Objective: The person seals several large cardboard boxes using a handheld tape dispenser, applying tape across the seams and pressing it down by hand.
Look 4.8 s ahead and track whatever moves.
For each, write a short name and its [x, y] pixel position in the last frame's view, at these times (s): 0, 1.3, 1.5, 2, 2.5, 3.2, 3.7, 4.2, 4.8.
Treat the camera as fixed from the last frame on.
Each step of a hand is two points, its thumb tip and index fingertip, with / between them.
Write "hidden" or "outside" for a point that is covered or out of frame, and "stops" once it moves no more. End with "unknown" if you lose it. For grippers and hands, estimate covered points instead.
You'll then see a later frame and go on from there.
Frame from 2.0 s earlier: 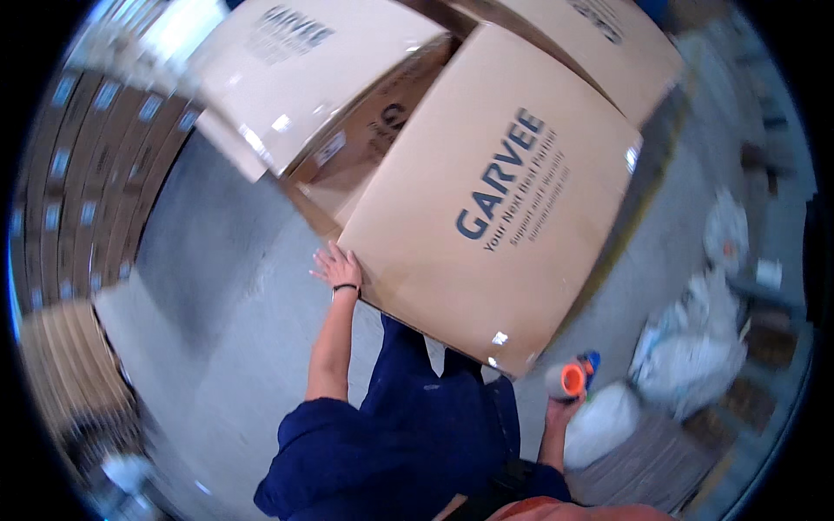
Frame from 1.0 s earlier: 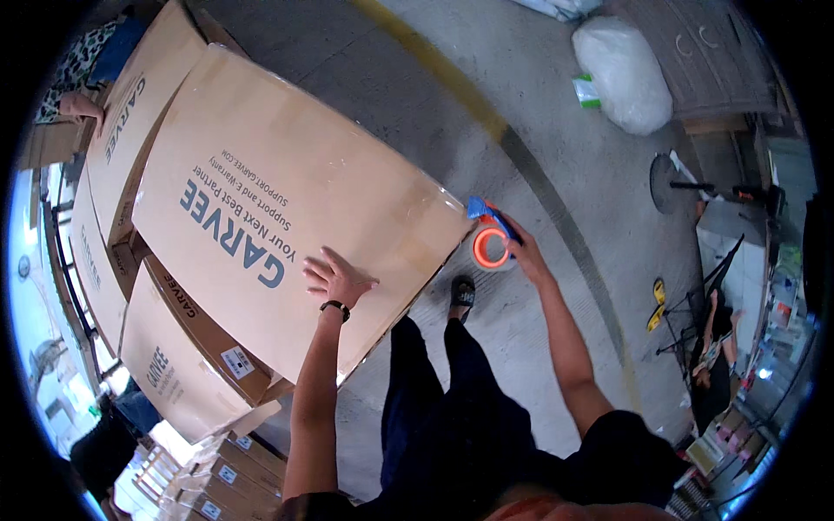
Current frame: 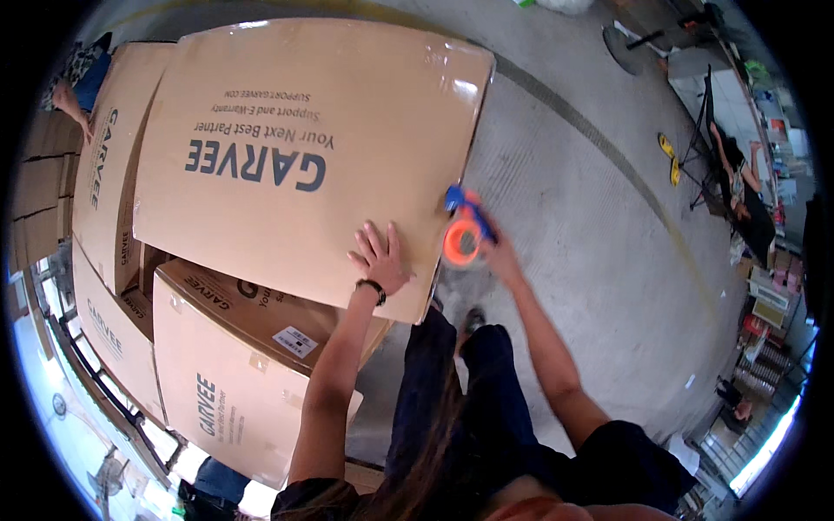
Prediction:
blue and orange tape dispenser: [465, 228] [382, 349] [486, 342] [445, 285] [361, 313] [494, 367] [530, 331] [574, 244] [626, 187]
large GARVEE cardboard box: [302, 159] [341, 201] [353, 191] [360, 185] [363, 182] [309, 168] [311, 157] [319, 157] [357, 119]
left hand: [409, 278]/[385, 226] [416, 265]/[395, 207] [419, 265]/[404, 207] [416, 262]/[403, 206] [420, 266]/[407, 210] [415, 286]/[409, 262] [413, 292]/[391, 300] [487, 252]/[473, 226] [500, 74]/[494, 48]
right hand: [473, 241]/[479, 212] [385, 365]/[391, 333] [479, 350]/[471, 330] [456, 300]/[450, 279] [367, 326]/[368, 300] [513, 368]/[505, 351] [551, 328]/[540, 320] [595, 234]/[582, 239] [643, 184]/[631, 190]

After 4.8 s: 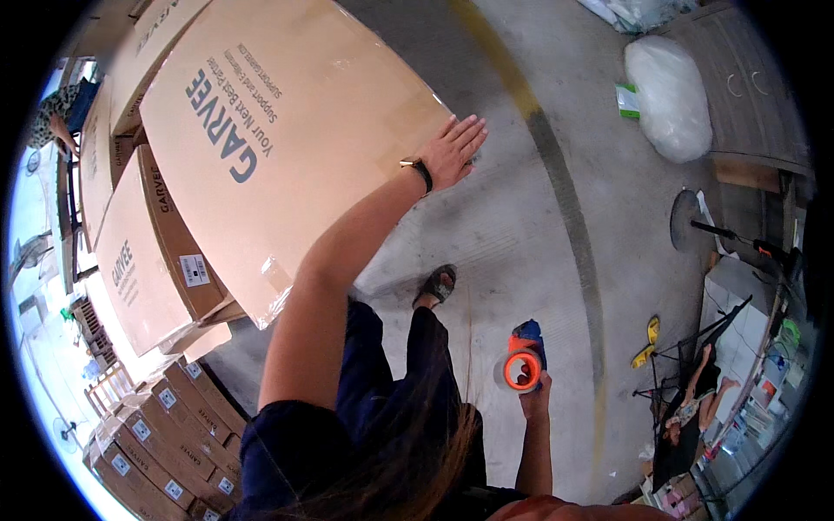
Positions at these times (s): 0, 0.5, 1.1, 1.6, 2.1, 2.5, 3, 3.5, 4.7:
blue and orange tape dispenser: [525, 358] [514, 342] [347, 238] [395, 280] [450, 212] [444, 139] [475, 201] [399, 312] [319, 324]
large GARVEE cardboard box: [280, 141] [275, 141] [271, 139] [269, 143] [271, 146] [266, 141] [274, 140] [260, 144] [262, 137]
left hand: [468, 166]/[483, 134] [340, 288]/[348, 259] [307, 261]/[287, 237] [306, 262]/[286, 239] [304, 265]/[286, 240] [298, 271]/[285, 244] [299, 272]/[285, 245] [274, 284]/[253, 275] [283, 301]/[273, 290]
right hand: [543, 369]/[530, 364] [535, 347]/[516, 336] [348, 256]/[343, 214] [395, 305]/[398, 268] [459, 239]/[455, 196] [449, 159]/[449, 120] [461, 208]/[463, 183] [405, 319]/[400, 285] [318, 342]/[314, 312]

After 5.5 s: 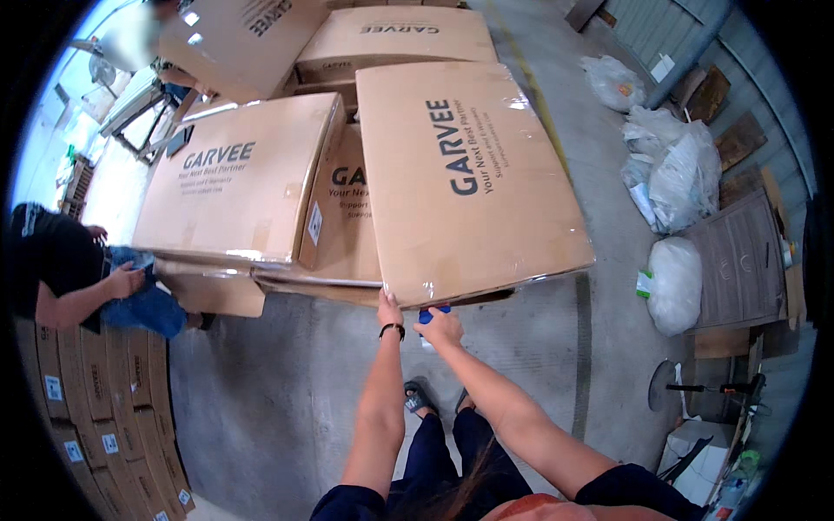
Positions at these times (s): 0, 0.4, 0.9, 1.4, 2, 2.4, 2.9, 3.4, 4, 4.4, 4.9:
blue and orange tape dispenser: [431, 319] [423, 311] [509, 369] [604, 216] [599, 234] [584, 272] [586, 307] [665, 385] [660, 263] [670, 175] [545, 63]
large GARVEE cardboard box: [467, 172] [461, 163] [454, 165] [455, 160] [457, 165] [449, 167] [448, 181] [416, 171] [422, 181] [438, 191] [442, 179]
left hand: [391, 291]/[383, 285] [393, 294]/[385, 284] [403, 390]/[399, 390] [401, 314]/[404, 301] [398, 331]/[401, 323] [344, 317]/[346, 316] [333, 287]/[339, 289] [451, 373]/[449, 381] [506, 314]/[502, 318] [511, 267]/[514, 268] [552, 219]/[546, 218]
right hand: [414, 325]/[430, 308] [412, 320]/[429, 303] [517, 360]/[514, 351] [617, 219]/[604, 215] [610, 236]/[598, 234] [600, 276]/[585, 268] [606, 313]/[593, 300] [678, 388]/[669, 383] [676, 263]/[660, 261] [679, 172]/[667, 173] [555, 53]/[544, 62]

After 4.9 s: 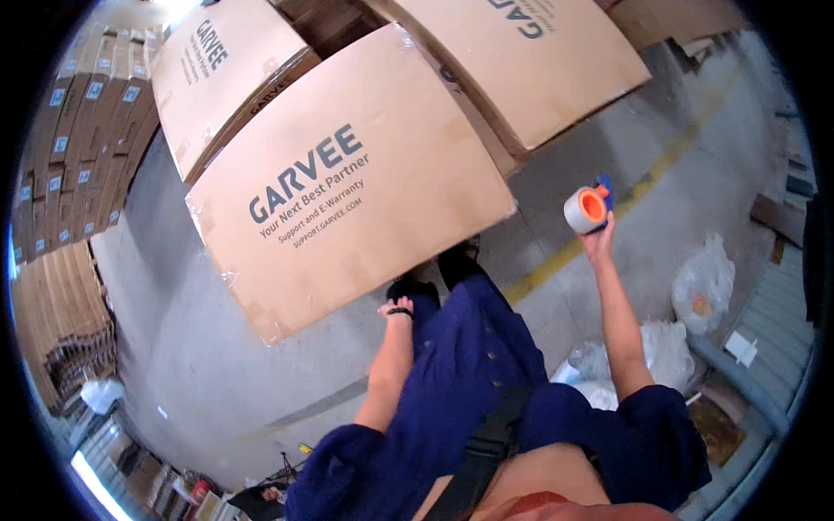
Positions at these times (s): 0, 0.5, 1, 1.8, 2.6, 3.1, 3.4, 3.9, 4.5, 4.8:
blue and orange tape dispenser: [590, 206] [554, 179] [529, 153] [506, 234] [467, 188] [445, 201] [522, 213] [505, 203] [438, 109] [499, 110]
large GARVEE cardboard box: [341, 185] [354, 188] [363, 187] [360, 197] [351, 207] [353, 199] [351, 200] [350, 201] [358, 214] [353, 217]
left hand: [380, 304]/[396, 296] [408, 253]/[419, 236] [406, 258]/[419, 242] [373, 289]/[383, 275] [487, 261]/[455, 248] [477, 247]/[455, 234] [474, 248]/[452, 234] [492, 221]/[450, 220] [472, 166]/[428, 153] [469, 168]/[424, 157]
right hand: [614, 214]/[595, 203] [571, 186]/[557, 175] [546, 160]/[534, 152] [523, 241]/[505, 233] [493, 220]/[475, 184] [469, 215]/[446, 196] [536, 227]/[516, 209] [518, 211]/[499, 196] [458, 118]/[435, 107] [513, 120]/[488, 108]

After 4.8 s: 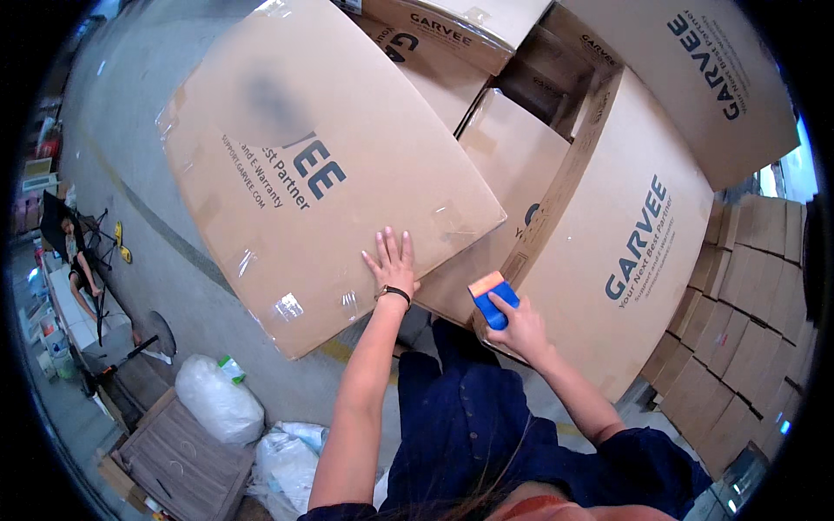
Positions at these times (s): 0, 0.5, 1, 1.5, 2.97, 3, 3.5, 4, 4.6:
blue and orange tape dispenser: [494, 301] [458, 263] [493, 284] [502, 236] [313, 357] [315, 355] [260, 342] [298, 389] [309, 355]
large GARVEE cardboard box: [313, 176] [321, 165] [313, 167] [314, 168] [293, 203] [291, 205] [277, 216] [292, 225] [300, 240]
left hand: [416, 284]/[403, 232] [405, 285]/[390, 232] [399, 284]/[386, 232] [404, 287]/[393, 237] [304, 318]/[322, 296] [306, 317]/[324, 295] [306, 332]/[322, 289] [294, 337]/[320, 294] [290, 324]/[316, 286]
right hand: [488, 321]/[491, 287] [448, 291]/[455, 258] [502, 292]/[508, 267] [515, 243]/[518, 227] [313, 367]/[337, 352] [311, 366]/[335, 351] [250, 346]/[271, 335] [300, 400]/[307, 388] [310, 373]/[325, 347]

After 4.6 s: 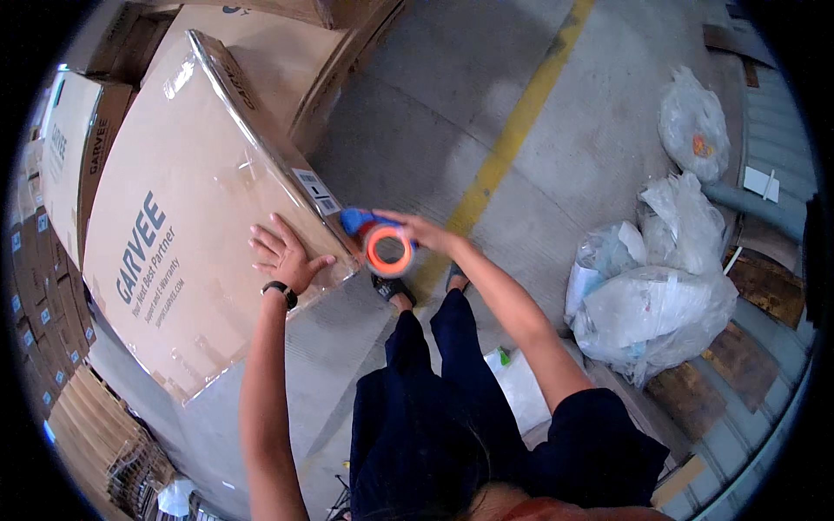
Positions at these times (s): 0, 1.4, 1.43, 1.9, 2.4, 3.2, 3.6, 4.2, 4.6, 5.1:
blue and orange tape dispenser: [379, 241] [511, 299] [515, 294] [586, 206] [450, 145] outside outside outside outside outside
large GARVEE cardboard box: [195, 234] [192, 251] [191, 246] [187, 242] [170, 235] [146, 198] [128, 174] [120, 175] [121, 189] [146, 222]
left hand: [335, 264]/[273, 220] [351, 260]/[351, 236] [351, 260]/[353, 237] [320, 294]/[323, 297] [249, 95]/[226, 80] [229, 49]/[220, 43] [177, 79]/[181, 86] [169, 90]/[175, 93] [170, 88]/[174, 92] [201, 107]/[178, 113]
right hand: [402, 242]/[379, 217] [531, 300]/[517, 275] [537, 294]/[522, 268] [603, 212]/[590, 185] [477, 145]/[451, 114] outside outside outside outside outside

